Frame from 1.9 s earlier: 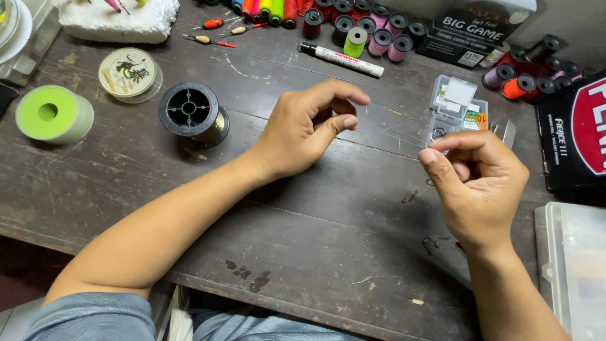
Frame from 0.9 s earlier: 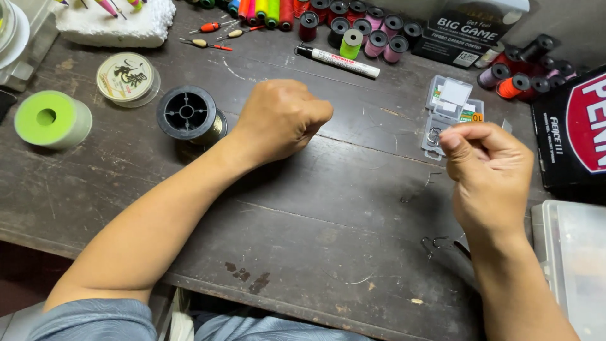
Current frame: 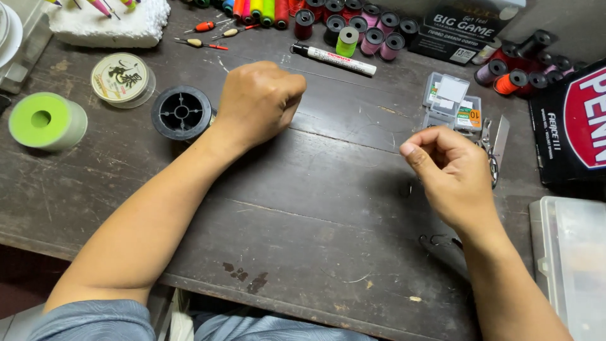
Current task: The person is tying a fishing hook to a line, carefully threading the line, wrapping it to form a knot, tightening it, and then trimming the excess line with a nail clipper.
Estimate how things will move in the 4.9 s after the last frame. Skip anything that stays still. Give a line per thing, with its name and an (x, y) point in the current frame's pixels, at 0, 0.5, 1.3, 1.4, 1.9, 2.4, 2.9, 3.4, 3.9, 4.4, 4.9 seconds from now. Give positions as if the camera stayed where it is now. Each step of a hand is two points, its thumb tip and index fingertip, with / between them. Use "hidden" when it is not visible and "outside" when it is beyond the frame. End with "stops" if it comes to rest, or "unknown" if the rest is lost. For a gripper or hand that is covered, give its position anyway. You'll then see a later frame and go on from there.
thin clear fishing line: (365, 131) (393, 143) (388, 145) (389, 144) (391, 136) (387, 135) (385, 142) (381, 141) (374, 152) (378, 155) (390, 165)
small black fishing hook: hidden hidden (422, 181) (424, 181) (428, 175) (419, 175) (410, 176) (408, 177) hidden hidden hidden
left hand: (282, 91)/(280, 102) (362, 147)/(354, 123) (348, 146)/(359, 145) (342, 146)/(357, 146) (340, 136)/(352, 138) (352, 132)/(352, 134) (361, 142)/(360, 138) (359, 137)/(357, 138) (366, 151)/(361, 153) (374, 172)/(376, 164) (370, 169)/(361, 167)
right hand: (405, 146)/(408, 152) (400, 149)/(398, 154) (413, 141)/(410, 150) (413, 140)/(411, 147) (425, 131)/(423, 140) (417, 135)/(415, 142) (411, 144)/(409, 153) (408, 144)/(406, 131) (375, 162)/(382, 161) (381, 167)/(377, 174) (537, 143)/(508, 170)

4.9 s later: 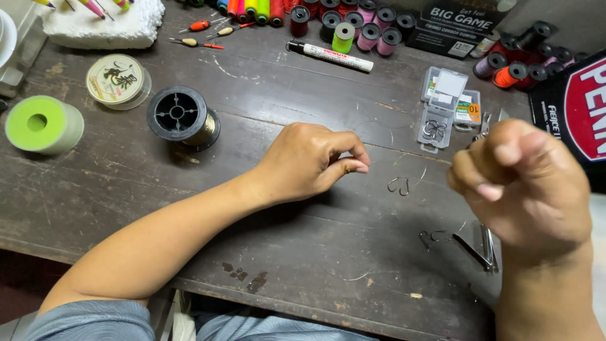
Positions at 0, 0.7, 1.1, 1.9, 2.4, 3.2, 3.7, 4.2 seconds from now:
thin clear fishing line: (388, 161) (400, 164) (378, 149) (381, 144) (382, 146) (383, 142) (389, 141) (375, 141)
small black fishing hook: hidden hidden hidden (395, 169) (401, 169) (415, 160) (407, 167) (403, 170)
left hand: (368, 166)/(359, 163) (376, 172)/(375, 175) (370, 147)/(373, 148) (363, 134)/(364, 139) (359, 140)/(339, 137) (351, 133)/(326, 142) (358, 135)/(339, 129) (350, 136)/(352, 135)
right hand: (536, 136)/(507, 163) (490, 95)/(498, 91) (378, 160)/(385, 152) (399, 147)/(399, 151) (408, 143)/(407, 151) (421, 134)/(419, 143) (412, 134)/(411, 143) (395, 140)/(396, 136)

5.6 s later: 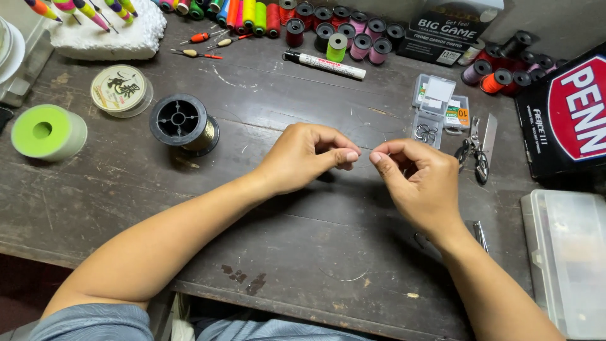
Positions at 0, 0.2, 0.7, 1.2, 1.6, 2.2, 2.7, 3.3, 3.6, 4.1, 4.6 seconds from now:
metal nail clipper: (479, 235) (479, 235) (479, 235) (479, 235) (412, 170) (433, 144) (401, 124) (400, 132) (397, 129) (396, 138) (393, 139)
thin clear fishing line: (365, 152) (363, 151) (361, 150) (290, 138) (284, 125) hidden hidden (367, 152) (368, 155) (367, 159) (367, 162)
left hand: (355, 155)/(358, 154) (356, 144)/(359, 142) (349, 128)/(354, 132) (278, 126)/(278, 138) (276, 117)/(275, 121) (312, 130)/(313, 126) (351, 143)/(349, 139) (360, 152)/(357, 152) (364, 158)/(359, 161) (365, 161)/(362, 165) (366, 164)/(361, 165)
right hand: (373, 153)/(375, 153) (367, 160)/(368, 160) (369, 166)/(370, 162) (368, 128)/(372, 130) (405, 183)/(411, 169) (430, 170)/(439, 172) (407, 141)/(411, 142) (393, 166)/(422, 115) (391, 162)/(428, 119) (387, 170)/(428, 127) (384, 173)/(424, 132)

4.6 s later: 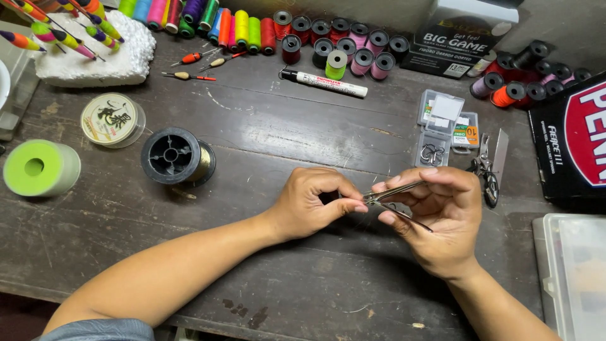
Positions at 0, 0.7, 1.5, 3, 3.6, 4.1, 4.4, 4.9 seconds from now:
metal nail clipper: (393, 195) (394, 198) (468, 245) (481, 253) stops
thin clear fishing line: (366, 203) (368, 203) (344, 171) (331, 149) (353, 258) (364, 250) stops
left hand: (366, 206)/(360, 205) (366, 206)/(361, 205) (340, 166)/(333, 175) (328, 138)/(328, 132) (346, 159)/(344, 152) stops
right hand: (385, 219)/(427, 181) (388, 216)/(430, 193) (461, 261)/(471, 215) (358, 265)/(355, 266) (434, 156)/(438, 144) (438, 143)/(439, 142) (454, 144)/(451, 140) (454, 142)/(451, 136)

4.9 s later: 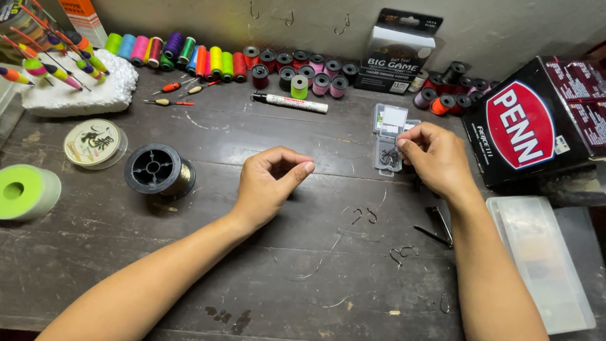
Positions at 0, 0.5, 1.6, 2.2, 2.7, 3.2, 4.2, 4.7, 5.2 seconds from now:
thin clear fishing line: (334, 242) (334, 242) (326, 249) (350, 176) (353, 181) (332, 198) (333, 195) stops
small black fishing hook: (396, 142) (392, 141) (330, 179) (331, 193) (334, 194) hidden hidden hidden hidden
left hand: (311, 164)/(311, 159) (312, 166)/(311, 160) (326, 180)/(327, 176) (327, 189)/(326, 186) (326, 195)/(325, 196) (318, 175)/(321, 169) (328, 190)/(329, 185) (325, 187)/(326, 182) (328, 194)/(328, 191)
right hand: (404, 144)/(401, 139) (403, 145)/(396, 137) (332, 183)/(345, 175) (370, 158)/(371, 153) (405, 152)/(414, 156) (338, 196)/(352, 175) (332, 200)/(348, 180) (333, 202)/(348, 181) (335, 199)/(341, 178)

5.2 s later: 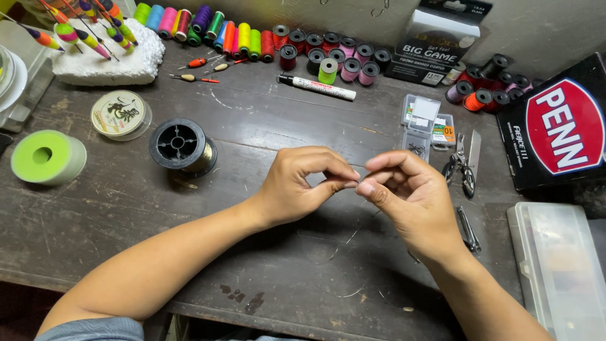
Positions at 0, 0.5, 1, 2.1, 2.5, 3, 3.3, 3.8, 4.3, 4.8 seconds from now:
thin clear fishing line: (361, 180) (353, 177) (353, 182) (390, 171) (392, 174) (371, 182) (358, 201) (359, 203) (374, 179) (373, 166)
small black fishing hook: hidden (355, 176) hidden (371, 177) (369, 180) (366, 186) (360, 184) (364, 183) (360, 182) (355, 173)
left hand: (356, 182)/(356, 179) (350, 172)/(350, 182) (351, 178)/(359, 178) (366, 191)/(362, 190) (360, 190)/(359, 193) (360, 189)/(355, 196) (358, 188)/(353, 196) (353, 188)/(355, 193) (352, 185)/(350, 192) (346, 176)/(343, 184)
right hand: (361, 188)/(369, 167) (353, 182)/(353, 167) (355, 180)/(353, 174) (439, 149)/(449, 151) (598, 94)/(560, 102) (457, 122)/(446, 109) (364, 186)/(357, 178) (372, 178)/(370, 177) (462, 130)/(464, 132) (484, 129)/(484, 128)

